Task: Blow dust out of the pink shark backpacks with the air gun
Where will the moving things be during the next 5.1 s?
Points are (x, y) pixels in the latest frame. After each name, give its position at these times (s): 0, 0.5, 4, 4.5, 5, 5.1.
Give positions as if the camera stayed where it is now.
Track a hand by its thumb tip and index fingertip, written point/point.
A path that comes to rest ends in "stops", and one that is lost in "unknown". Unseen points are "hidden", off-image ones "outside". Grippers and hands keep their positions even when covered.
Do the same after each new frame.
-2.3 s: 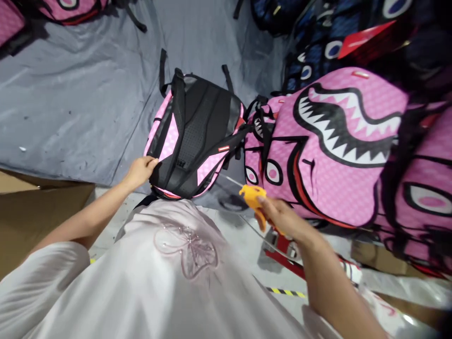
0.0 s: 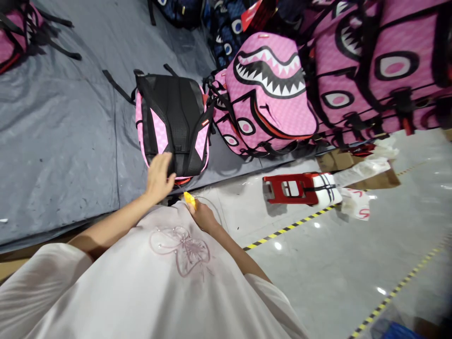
yellow air gun: (189, 200) (191, 194) (213, 174) (212, 165) (207, 154) (213, 165)
pink shark backpack: (172, 127) (176, 125) (160, 135) (166, 132) (170, 132) (166, 132)
left hand: (175, 173)/(170, 154) (184, 164)/(192, 146) (143, 120)/(139, 134) (152, 116)/(147, 130) (152, 113)/(147, 126) (150, 113)/(145, 127)
right hand: (190, 205)/(193, 206) (192, 196)/(192, 197) (212, 175)/(217, 178) (208, 165)/(212, 173) (207, 159)/(212, 162) (211, 167)/(215, 171)

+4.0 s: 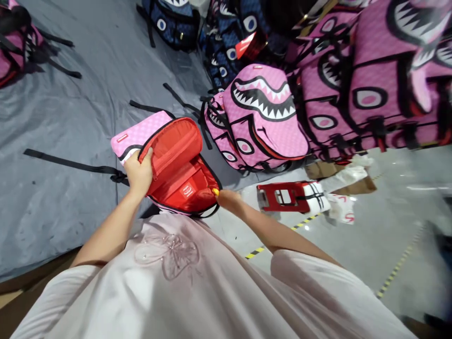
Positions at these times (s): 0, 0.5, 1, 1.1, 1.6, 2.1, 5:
yellow air gun: (215, 192) (215, 183) (210, 173) (215, 184) (215, 198) hidden (197, 156)
pink shark backpack: (168, 162) (174, 160) (177, 158) (173, 158) (173, 158) (178, 156) (180, 149)
left hand: (151, 148)/(147, 162) (161, 144)/(154, 157) (160, 141)/(155, 152) (158, 141)/(152, 153) (162, 141)/(155, 152) (164, 137)/(157, 149) (214, 212)/(210, 208)
right hand: (215, 194)/(219, 197) (211, 184)/(214, 191) (210, 178)/(214, 180) (214, 186)/(217, 189) (210, 202)/(218, 209) unknown

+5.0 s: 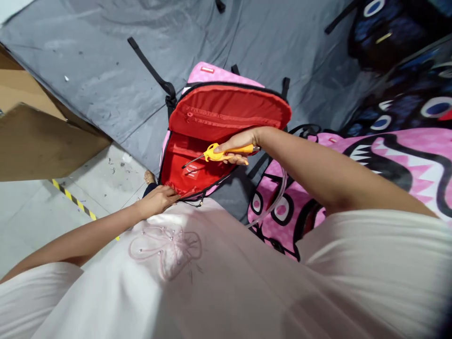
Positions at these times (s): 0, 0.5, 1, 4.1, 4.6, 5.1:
yellow air gun: (222, 153) (224, 158) hidden hidden hidden (187, 49)
pink shark backpack: (215, 127) (215, 129) (212, 135) (400, 188) stops
left hand: (176, 204)/(179, 199) (176, 200)/(173, 202) (173, 188)/(173, 189) (312, 213)/(292, 202) (183, 95)/(183, 102) outside

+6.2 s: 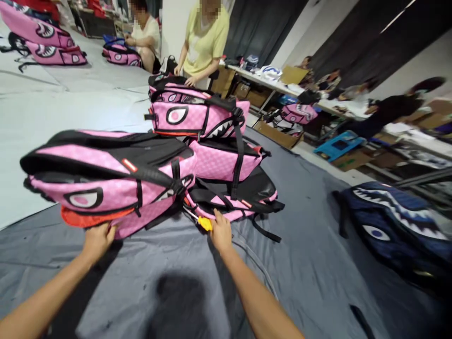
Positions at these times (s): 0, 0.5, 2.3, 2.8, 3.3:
yellow air gun: (205, 224) (229, 260) outside outside hidden
pink shark backpack: (109, 174) (134, 164) hidden hidden hidden
pink shark backpack: (138, 218) (147, 218) hidden hidden hidden
pink shark backpack: (198, 111) (190, 90) hidden hidden hidden
pink shark backpack: (226, 158) (239, 149) hidden hidden hidden
pink shark backpack: (233, 200) (256, 216) hidden hidden hidden
left hand: (117, 223)/(115, 232) (126, 218)/(122, 230) unknown
right hand: (214, 226)/(209, 219) (242, 269)/(229, 252) outside outside unknown

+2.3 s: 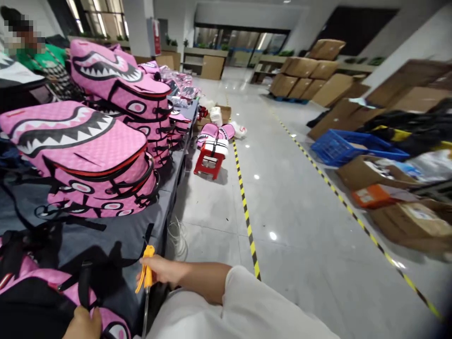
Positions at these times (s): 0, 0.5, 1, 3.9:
yellow air gun: (148, 266) (145, 268) (190, 223) hidden
right hand: (142, 262)/(141, 266) (134, 265)/(137, 265) (189, 220)/(188, 220) unknown

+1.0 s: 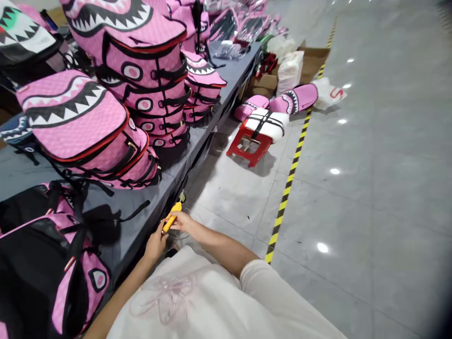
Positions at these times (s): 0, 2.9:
left hand: (165, 235)/(163, 222) (315, 66)/(311, 70)

